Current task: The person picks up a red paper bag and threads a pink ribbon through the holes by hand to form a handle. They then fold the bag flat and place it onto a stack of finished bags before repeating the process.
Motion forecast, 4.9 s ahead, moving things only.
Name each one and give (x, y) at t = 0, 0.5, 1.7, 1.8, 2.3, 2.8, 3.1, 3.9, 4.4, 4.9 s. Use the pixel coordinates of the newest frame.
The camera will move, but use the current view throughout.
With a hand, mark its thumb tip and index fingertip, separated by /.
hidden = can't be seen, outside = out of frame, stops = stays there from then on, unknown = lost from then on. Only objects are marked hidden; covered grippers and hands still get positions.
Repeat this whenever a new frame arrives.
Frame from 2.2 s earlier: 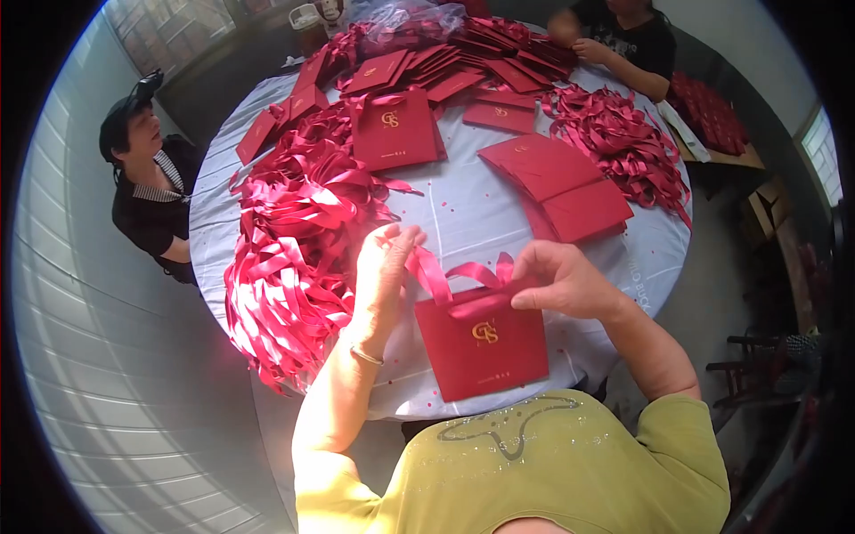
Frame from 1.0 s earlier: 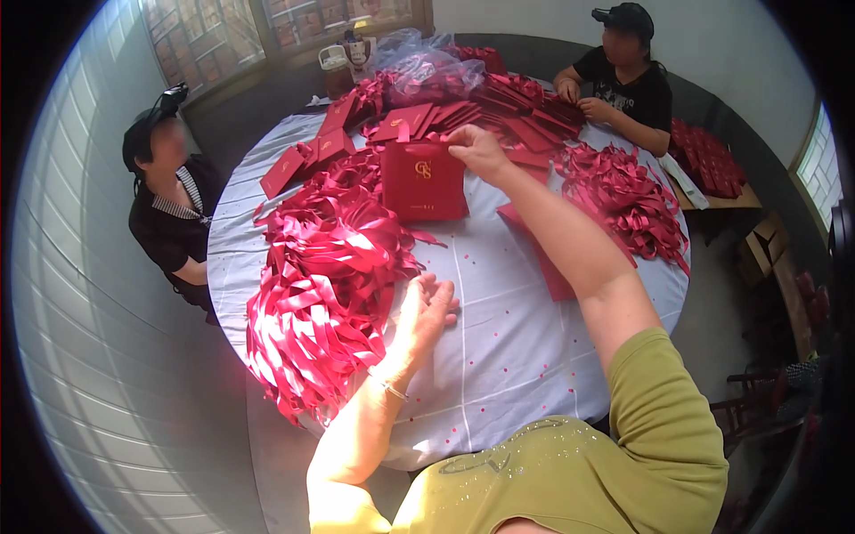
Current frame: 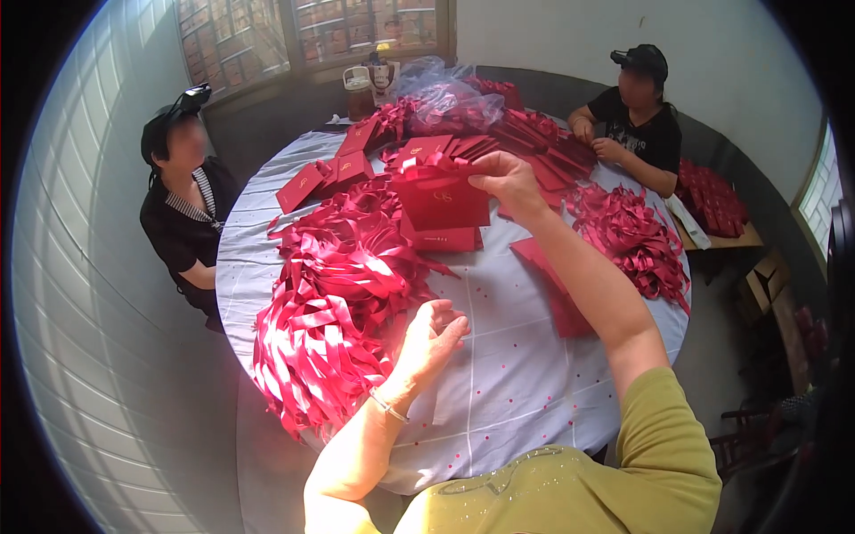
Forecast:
red paper bag with ribbon handles: (442, 200) (444, 168) (440, 215) stops
red paper bag with gold logo: (544, 260) (544, 260) (544, 260) (559, 263) (566, 256) (597, 214) (584, 253) (510, 422) (517, 416) (520, 407)
left hand: (463, 318)/(450, 303) (476, 318)/(463, 304) (464, 329)/(455, 316) (470, 330)/(461, 316) (469, 331)/(462, 318) (484, 353)/(484, 332) (462, 326)/(464, 316) (494, 381)/(500, 373) (499, 391)/(497, 372) (486, 379)/(479, 373)
right hand: (471, 180)/(473, 166) (483, 139)/(484, 133) (547, 283)/(543, 258) (549, 249)/(545, 241) (548, 242)/(542, 231) (579, 215)/(576, 205) (565, 280)/(562, 274) (404, 351)/(414, 337) (617, 248)/(626, 250) (628, 239)/(625, 235)

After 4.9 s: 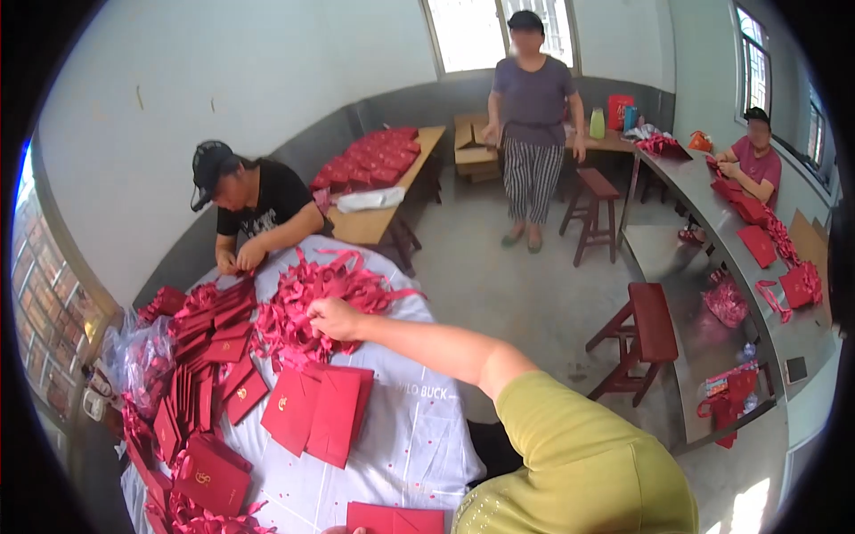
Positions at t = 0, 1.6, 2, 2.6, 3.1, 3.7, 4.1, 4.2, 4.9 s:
red paper bag with gold logo: (395, 522) outside outside (402, 533) outside outside stops
pink satin ribbon: hidden (353, 476) (341, 504) (359, 476) (368, 474) (357, 476) (359, 464) stops
left hand: (360, 532)/(352, 533) outside (321, 522)/(328, 513) (365, 518)/(350, 512) (354, 522)/(347, 516) (365, 529)/(365, 521) stops
right hand: (313, 322)/(309, 321) (404, 411)/(402, 410) (364, 504)/(337, 485) (331, 444)/(320, 438) (428, 531)/(422, 525) (385, 514)/(378, 511) (366, 515)/(356, 516) (369, 514)/(360, 516) (364, 522)/(358, 513)

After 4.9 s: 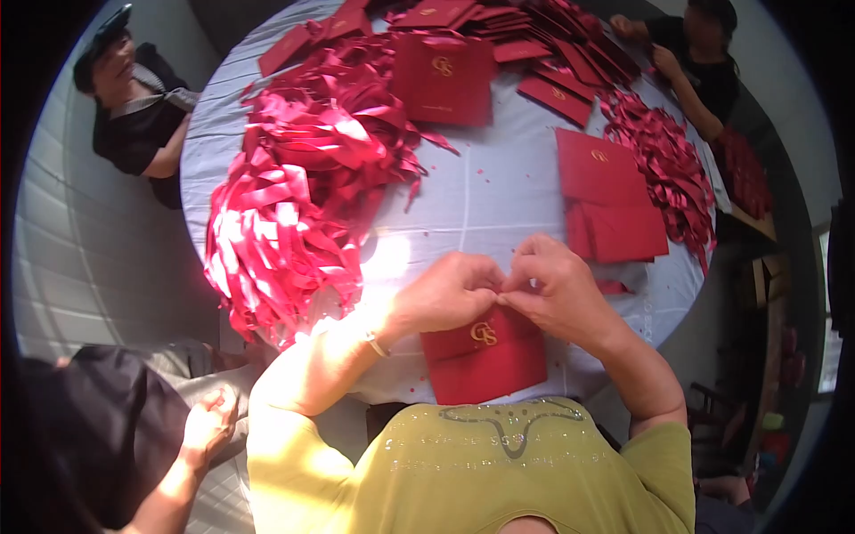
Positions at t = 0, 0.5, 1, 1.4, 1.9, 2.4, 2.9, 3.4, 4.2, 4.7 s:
pink satin ribbon: (608, 287) (557, 302) (523, 307) (548, 311) (548, 310) (590, 307) (504, 275) (514, 268) stops
left hand: (493, 296)/(501, 292) (514, 311)/(509, 294) (499, 315)/(494, 294) (492, 307)/(491, 291) (491, 303)/(488, 295) (489, 295)/(485, 286) (483, 295)/(490, 271) (464, 296)/(479, 286) (474, 300)/(475, 300) (476, 301)/(477, 301)
right hand: (507, 298)/(517, 288) (513, 294)/(498, 285) (494, 258)/(494, 237) (506, 255)/(515, 229) (573, 330)/(578, 310) (668, 319)/(672, 302) (519, 307)/(526, 301) (534, 299)/(538, 292) (497, 319)/(506, 315) (489, 317)/(502, 314)

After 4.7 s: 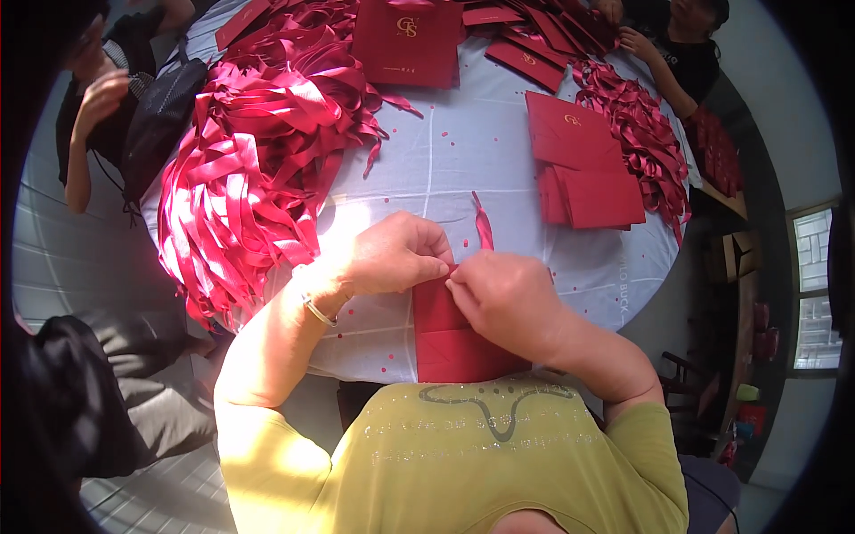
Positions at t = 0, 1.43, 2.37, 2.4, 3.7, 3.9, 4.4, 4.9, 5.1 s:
red paper bag with gold logo: (469, 326) (479, 324) (477, 323) (478, 320) (472, 317) (472, 318) (470, 319) (472, 319) (483, 315)
pink satin ribbon: (484, 232) (485, 309) (449, 287) (462, 280) (467, 270) (466, 270) (457, 266) (469, 274) (465, 262)
left hand: (442, 270)/(444, 270) (438, 304)/(455, 281) (438, 281)/(434, 275) (437, 282)/(433, 274) (432, 287)/(445, 257) (432, 288)/(443, 259) (432, 287)/(443, 254) (433, 288)/(443, 257) (441, 290)/(449, 261)
right hand: (457, 286)/(471, 282) (435, 275)/(426, 246) (439, 222)/(446, 202) (441, 209)/(448, 192) (448, 201)/(450, 196) (442, 200)/(442, 194) (451, 208)/(446, 200) (448, 198)/(451, 194) (449, 194)/(454, 191)

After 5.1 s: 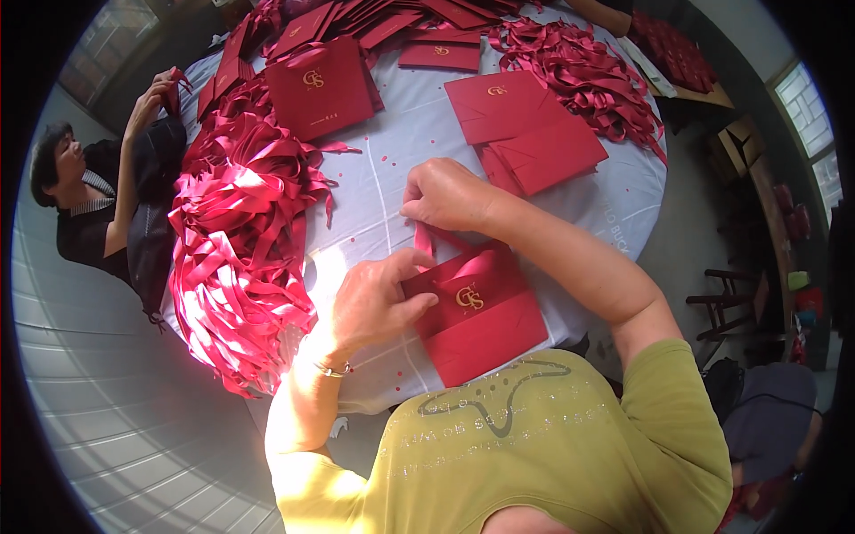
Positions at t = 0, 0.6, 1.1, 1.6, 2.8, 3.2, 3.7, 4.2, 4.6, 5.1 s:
red paper bag with gold logo: (476, 311) (479, 311) (478, 295) (475, 299) (523, 210) (455, 303) stops
pink satin ribbon: (457, 264) (447, 261) (418, 224) (448, 251) (429, 175) (436, 205) stops
left hand: (429, 301)/(427, 273) (431, 276)/(423, 264) (437, 279)/(429, 255) (431, 280)/(422, 249) (392, 231)/(388, 233) (372, 228)/(371, 238) (395, 247)/(387, 247) stops
right hand: (409, 211)/(415, 206) (407, 207)/(414, 204) (408, 157)/(417, 155) (439, 174)/(438, 147) (575, 218)/(604, 194) (446, 385)/(437, 363) (604, 108)/(604, 102) (553, 87)/(559, 85) (562, 79)/(564, 76) (556, 64)/(556, 60)

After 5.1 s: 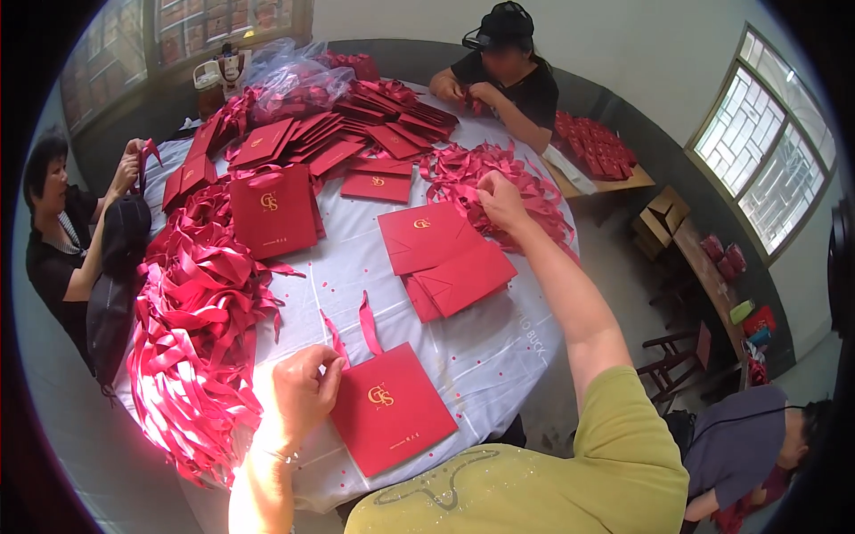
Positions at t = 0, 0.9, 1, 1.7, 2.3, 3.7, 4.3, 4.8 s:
pink satin ribbon: hidden (481, 188) (484, 187) (486, 177) (494, 160) (467, 182) (462, 132) (556, 150)
right hand: (479, 189)/(479, 185) (483, 174)/(485, 170) (484, 172)/(484, 168) (484, 150)/(488, 153) (485, 131)/(487, 134) (463, 169)/(463, 165) (457, 119)/(458, 121) (563, 147)/(562, 139)

